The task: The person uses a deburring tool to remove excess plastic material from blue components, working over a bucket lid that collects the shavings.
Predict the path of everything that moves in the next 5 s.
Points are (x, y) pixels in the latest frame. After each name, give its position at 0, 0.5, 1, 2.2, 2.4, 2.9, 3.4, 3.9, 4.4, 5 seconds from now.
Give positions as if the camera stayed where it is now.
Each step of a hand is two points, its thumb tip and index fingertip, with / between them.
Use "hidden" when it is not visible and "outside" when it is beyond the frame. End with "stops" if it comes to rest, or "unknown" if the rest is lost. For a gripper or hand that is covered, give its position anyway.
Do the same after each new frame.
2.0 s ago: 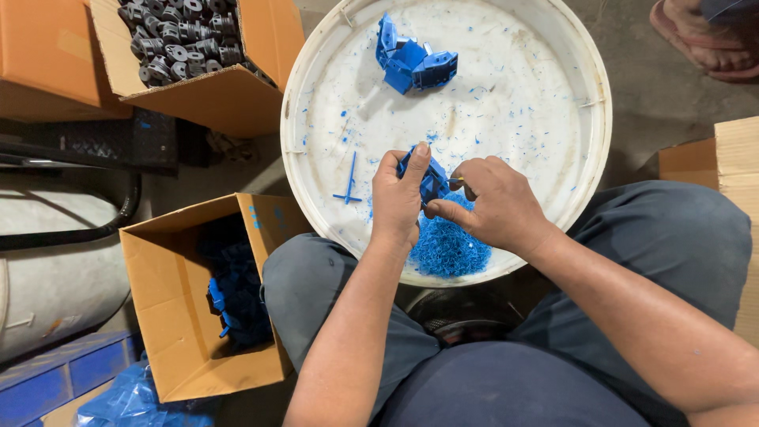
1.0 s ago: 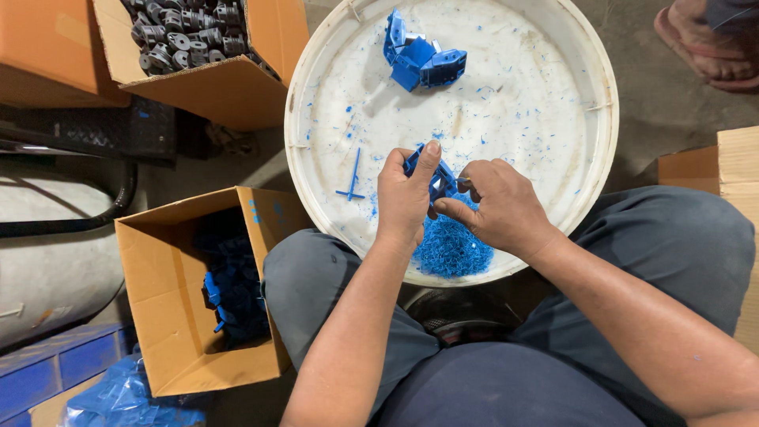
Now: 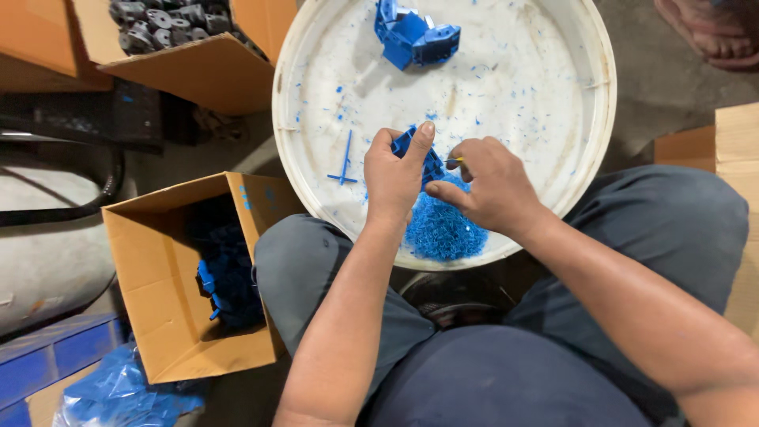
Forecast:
blue plastic component: (423, 159) (430, 169) (433, 170) (435, 166) (437, 167) (438, 169) (440, 175) (434, 189) stops
yellow utility knife: (460, 161) (489, 166) (492, 166) (494, 168) (495, 169) (490, 175) (471, 167) (458, 180) stops
left hand: (429, 124)/(415, 147) (443, 135)/(427, 155) (439, 131)/(430, 149) (438, 131)/(436, 145) (442, 131)/(438, 146) (438, 130)/(436, 146) (433, 142)/(434, 134) (440, 151)/(438, 144) stops
right hand: (429, 193)/(453, 168) (430, 204)/(463, 182) (433, 203)/(472, 191) (425, 205)/(461, 178) (427, 207)/(463, 180) (430, 204)/(464, 186) (448, 174)/(457, 165) (429, 223)/(463, 190) stops

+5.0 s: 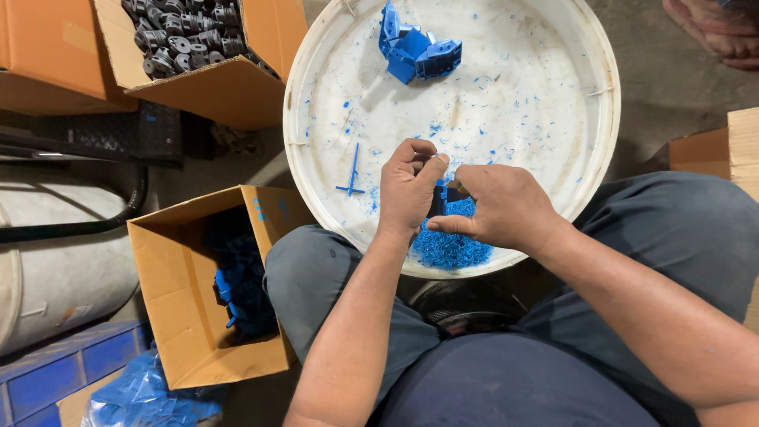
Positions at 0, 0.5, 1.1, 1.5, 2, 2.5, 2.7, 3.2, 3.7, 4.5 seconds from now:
blue plastic component: (436, 198) (435, 196) (432, 194) (436, 195) (439, 193) (439, 193) (438, 191) (440, 192) (394, 186) (388, 236)
yellow utility knife: (459, 186) (458, 189) (459, 188) (458, 188) (459, 187) (457, 190) (458, 200) (462, 202) (430, 196) hidden
left hand: (443, 157)/(438, 154) (439, 154)/(434, 154) (434, 148)/(428, 147) (443, 151)/(436, 149) (444, 150)/(437, 149) (442, 149)/(436, 150) (440, 147)/(434, 148) (440, 148)/(432, 148) (396, 174)/(388, 161) (363, 212)/(374, 220)
right hand: (431, 229)/(466, 198) (429, 225)/(467, 202) (430, 226)/(461, 202) (429, 226)/(464, 202) (430, 223)/(464, 203) (428, 221)/(464, 203) (429, 219)/(471, 213) (428, 220)/(473, 211) (412, 214)/(419, 196) (415, 225)/(420, 203)

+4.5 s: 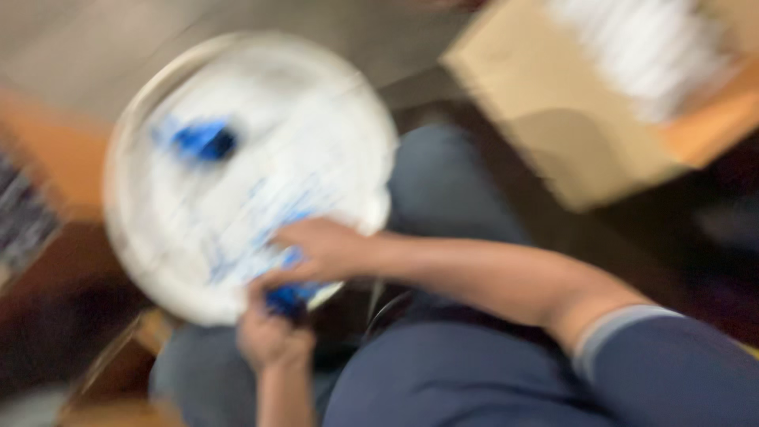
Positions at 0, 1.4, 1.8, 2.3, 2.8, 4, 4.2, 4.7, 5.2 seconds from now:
blue plastic component: (285, 297) (323, 277) (326, 281) (327, 275) (325, 274) (307, 267) (308, 267) (319, 280) (322, 283)
yellow utility knife: hidden (329, 257) (334, 263) (344, 266) (348, 265) (346, 259) (346, 260) (338, 262) (335, 267)
left hand: (247, 292)/(264, 292) (297, 262)/(314, 275) (303, 265)/(322, 278) (304, 263)/(323, 276) (305, 261)/(323, 274) (316, 280)/(312, 282) (316, 278)/(311, 280) (294, 268)/(310, 267) (299, 266)/(315, 271)
right hand: (270, 289)/(276, 261) (326, 305)/(334, 262) (335, 308)/(344, 264) (338, 304)/(352, 264) (339, 297)/(359, 266) (332, 280)/(359, 260) (335, 278)/(359, 262) (339, 301)/(342, 261) (338, 309)/(336, 268)

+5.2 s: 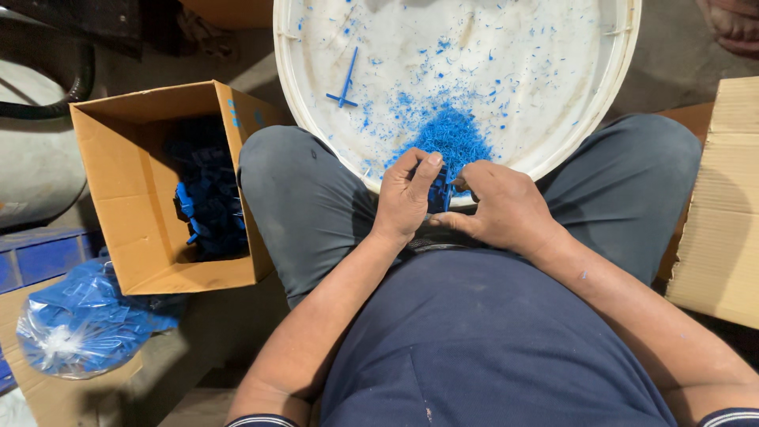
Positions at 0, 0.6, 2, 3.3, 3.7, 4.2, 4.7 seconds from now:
blue plastic component: (439, 189) (441, 186) (440, 184) (437, 177) (436, 177) (430, 176) (436, 187)
yellow utility knife: (464, 184) (465, 191) (462, 193) (491, 193) (490, 191) (470, 201) (456, 193)
left hand: (435, 158)/(438, 173) (440, 156)/(441, 172) (434, 150)/(437, 167) (429, 142)/(434, 162) (428, 141)/(431, 163) (425, 144)/(428, 155) (430, 148)/(431, 176)
right hand: (437, 221)/(462, 185) (438, 216)/(463, 193) (434, 218)/(465, 199) (433, 213)/(470, 200) (430, 212)/(471, 199) (444, 204)/(463, 199) (455, 195)/(451, 188)

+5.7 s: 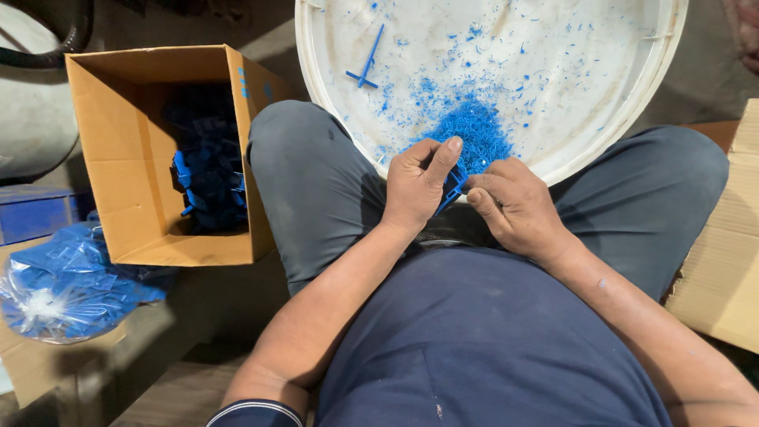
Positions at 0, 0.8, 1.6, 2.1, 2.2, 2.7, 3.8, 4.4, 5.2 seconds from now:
blue plastic component: (452, 185) (447, 181) (445, 167) (452, 165) (453, 165) (448, 166) (450, 176) (455, 167) (455, 175)
yellow utility knife: (472, 186) hidden (486, 179) (481, 183) (481, 184) (477, 196) (476, 194) (491, 179) (500, 197)
left hand: (456, 144)/(453, 167) (451, 141)/(449, 161) (430, 131)/(432, 141) (431, 139)/(435, 145) (433, 140)/(435, 146) (431, 135)/(432, 147) (448, 139)/(442, 152) (443, 136)/(447, 147) (442, 132)/(439, 160)
right hand: (468, 193)/(469, 187) (489, 169)/(478, 164) (463, 191)/(477, 183) (452, 189)/(478, 197) (453, 190)/(476, 197) (452, 200)/(479, 202) (446, 207)/(478, 203) (456, 203)/(485, 184) (450, 203)/(483, 204)

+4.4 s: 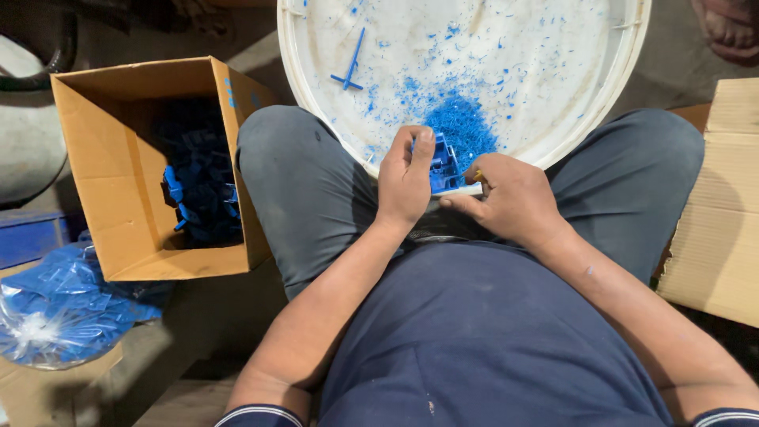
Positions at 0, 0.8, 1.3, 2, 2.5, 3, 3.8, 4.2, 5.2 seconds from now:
blue plastic component: (441, 165) (442, 172) (434, 168) (454, 173) (469, 169) (460, 169) (442, 161) (452, 150) (435, 145)
yellow utility knife: (478, 174) (488, 191) (479, 176) (487, 171) (511, 174) (500, 206) (508, 188) (497, 185) (464, 175)
left hand: (427, 135)/(432, 145) (425, 131)/(425, 159) (407, 133)/(423, 146) (438, 151)/(438, 140) (432, 133)/(453, 138) (433, 146)/(449, 158) (419, 136)/(433, 143) (430, 128)/(434, 143) (439, 121)/(425, 127)
right hand: (446, 201)/(473, 180) (440, 200)/(473, 199) (445, 205)/(468, 178) (466, 175)/(469, 159) (485, 174)/(487, 152) (476, 178)/(479, 152) (501, 169)/(483, 148) (489, 186)/(467, 165) (472, 190)/(459, 170)

